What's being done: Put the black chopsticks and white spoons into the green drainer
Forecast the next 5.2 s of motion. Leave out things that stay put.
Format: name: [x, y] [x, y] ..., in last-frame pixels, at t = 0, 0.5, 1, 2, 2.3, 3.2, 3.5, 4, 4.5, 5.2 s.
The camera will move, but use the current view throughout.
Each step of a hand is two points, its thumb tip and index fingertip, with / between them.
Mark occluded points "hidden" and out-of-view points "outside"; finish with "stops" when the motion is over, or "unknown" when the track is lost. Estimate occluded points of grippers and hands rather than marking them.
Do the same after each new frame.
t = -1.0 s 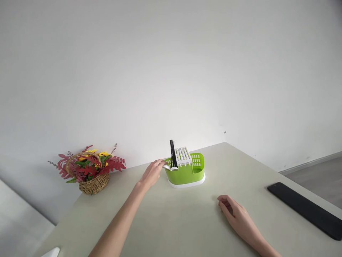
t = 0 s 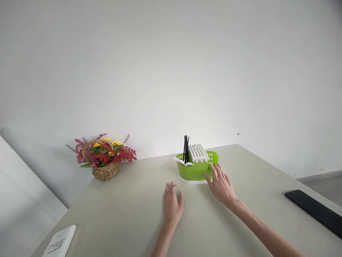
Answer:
green drainer: [198, 167] [210, 161] [224, 156] [223, 156] [223, 156] [223, 155] [221, 156] [205, 162] [194, 174] [195, 178]
bunch of black chopsticks: [186, 149] [186, 149] [186, 149] [186, 149] [186, 149] [186, 149] [186, 149] [186, 149] [186, 149] [183, 158]
left hand: [181, 193]/[179, 187] [176, 192]/[177, 188] [177, 192]/[178, 189] [180, 199]/[182, 198] [179, 199]/[182, 199] [180, 199]/[183, 200] [182, 198]/[185, 199] [182, 199]/[185, 201] [169, 189]/[171, 191] [185, 149]/[179, 150]
right hand: [207, 175]/[210, 165] [221, 168]/[224, 162] [235, 166]/[245, 158] [229, 188]/[231, 179] [229, 189]/[231, 180] [233, 166]/[239, 155] [230, 170]/[233, 159] [215, 179]/[216, 165] [208, 194]/[206, 176] [228, 204]/[224, 193]

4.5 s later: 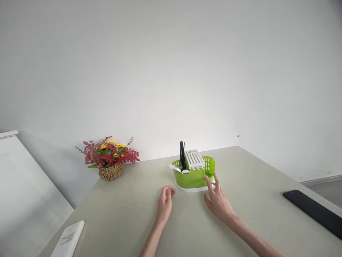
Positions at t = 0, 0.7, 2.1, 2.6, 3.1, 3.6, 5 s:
bunch of black chopsticks: [182, 156] [181, 158] [141, 157] [125, 228] [122, 230] [123, 233] [123, 233]
left hand: [170, 188]/[173, 190] [186, 151]/[180, 151] [129, 148]/[129, 150] [138, 198]/[133, 199] [138, 203]/[131, 201] [141, 188]/[134, 188] [191, 178]/[185, 176]
right hand: [208, 193]/[205, 175] [227, 202]/[222, 192] [223, 204]/[219, 199] [225, 207]/[221, 202] [225, 208]/[221, 205] [225, 208]/[222, 206] [225, 204]/[222, 205]

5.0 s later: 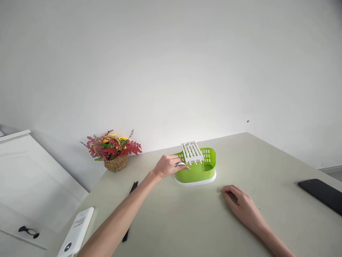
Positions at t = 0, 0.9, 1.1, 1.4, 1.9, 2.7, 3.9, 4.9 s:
green drainer: [196, 167] [196, 167] [196, 167] [196, 167] [196, 167] [196, 167] [158, 160] [143, 165]
bunch of white spoons: [180, 164] [142, 189] [139, 199] [139, 203] stops
left hand: [188, 168]/[182, 167] [148, 174]/[141, 180] [150, 184]/[139, 189] [151, 188]/[141, 191] [152, 184]/[146, 190] [173, 147]/[173, 145] [153, 152]/[150, 146] [142, 160]/[139, 153]

